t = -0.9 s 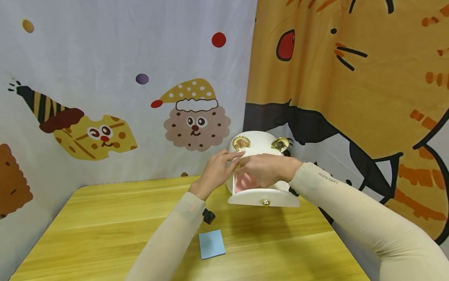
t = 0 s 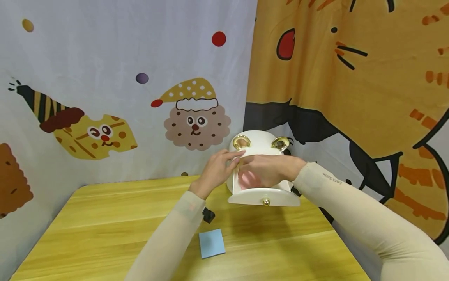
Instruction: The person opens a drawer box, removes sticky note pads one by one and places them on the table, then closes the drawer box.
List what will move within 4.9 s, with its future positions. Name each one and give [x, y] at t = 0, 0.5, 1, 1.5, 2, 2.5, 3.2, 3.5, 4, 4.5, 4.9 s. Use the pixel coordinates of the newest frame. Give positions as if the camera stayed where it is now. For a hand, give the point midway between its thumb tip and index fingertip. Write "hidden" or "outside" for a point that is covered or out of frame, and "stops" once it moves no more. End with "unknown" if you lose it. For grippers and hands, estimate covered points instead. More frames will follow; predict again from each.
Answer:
pink sticky note pad: [249, 180] [250, 180] [251, 178] [254, 173] [256, 169] [254, 171] [249, 189] [245, 197] [241, 209] [234, 223] [231, 229]
right hand: [250, 182] [248, 186] [247, 184] [251, 177] [254, 172] [252, 176] [250, 195] [247, 203] [242, 217] [235, 231] [232, 239]

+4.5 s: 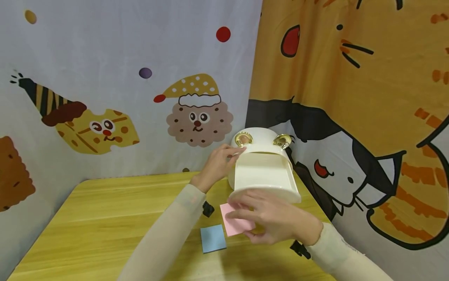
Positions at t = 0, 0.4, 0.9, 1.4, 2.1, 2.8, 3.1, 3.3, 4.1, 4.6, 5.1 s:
pink sticky note pad: [237, 219] [233, 225] [230, 233] [225, 243] [219, 261] [217, 267] [217, 266] [216, 266] [216, 262] stops
right hand: [238, 227] [235, 234] [232, 241] [227, 252] [218, 271] [216, 279] [215, 277] [215, 276] [223, 250] [243, 210] [268, 193]

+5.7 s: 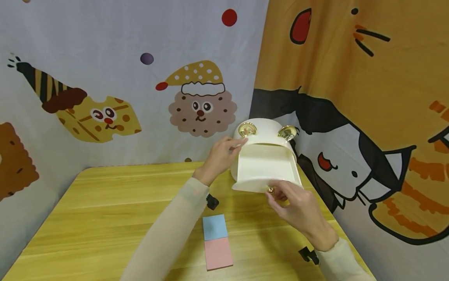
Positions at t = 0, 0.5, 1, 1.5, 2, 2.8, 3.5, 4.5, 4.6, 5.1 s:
white arched drawer with gold knob: [268, 175] [268, 175] [268, 172] [267, 166] [266, 161] [266, 157] stops
right hand: [271, 191] [271, 192] [271, 185] [270, 177] [268, 168] [268, 160] [267, 157] [266, 159] [266, 162] [264, 170]

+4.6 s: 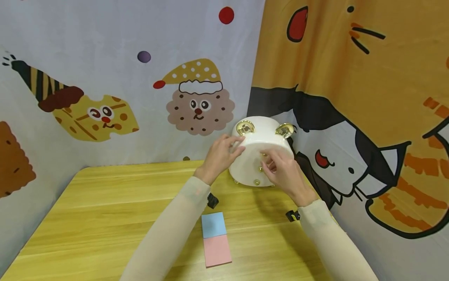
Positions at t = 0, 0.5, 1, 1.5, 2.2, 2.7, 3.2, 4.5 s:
white rectangular drawer with gold knob: [260, 169] [260, 169] [261, 169] [262, 171] [264, 176] [265, 179] [266, 182] [266, 187]
right hand: [264, 159] [262, 168] [261, 170] [262, 175] [266, 188] [268, 194] [271, 198] [267, 207]

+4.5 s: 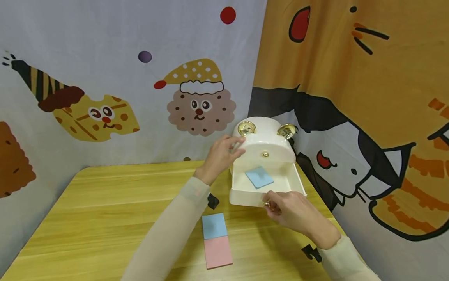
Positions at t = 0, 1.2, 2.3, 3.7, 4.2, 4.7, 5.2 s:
blue sticky note pad: [260, 177] [260, 177] [260, 177] [254, 182] stops
right hand: [269, 208] [268, 179] [256, 178] [256, 186] stops

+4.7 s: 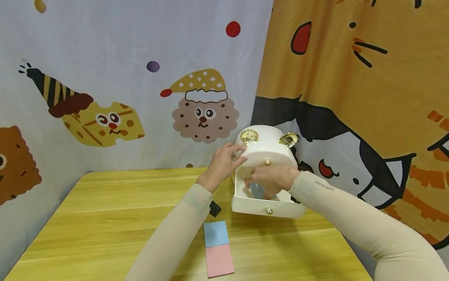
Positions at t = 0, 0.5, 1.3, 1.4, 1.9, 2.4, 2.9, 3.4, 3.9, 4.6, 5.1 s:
blue sticky note pad: [257, 190] [257, 188] [257, 186] [258, 185] [261, 180] [264, 178] [264, 188] [259, 204] [254, 217] [250, 231] [249, 237]
right hand: [258, 194] [257, 194] [254, 190] [254, 189] [257, 183] [259, 183] [259, 193] [254, 207] [251, 222] [248, 238] [246, 244]

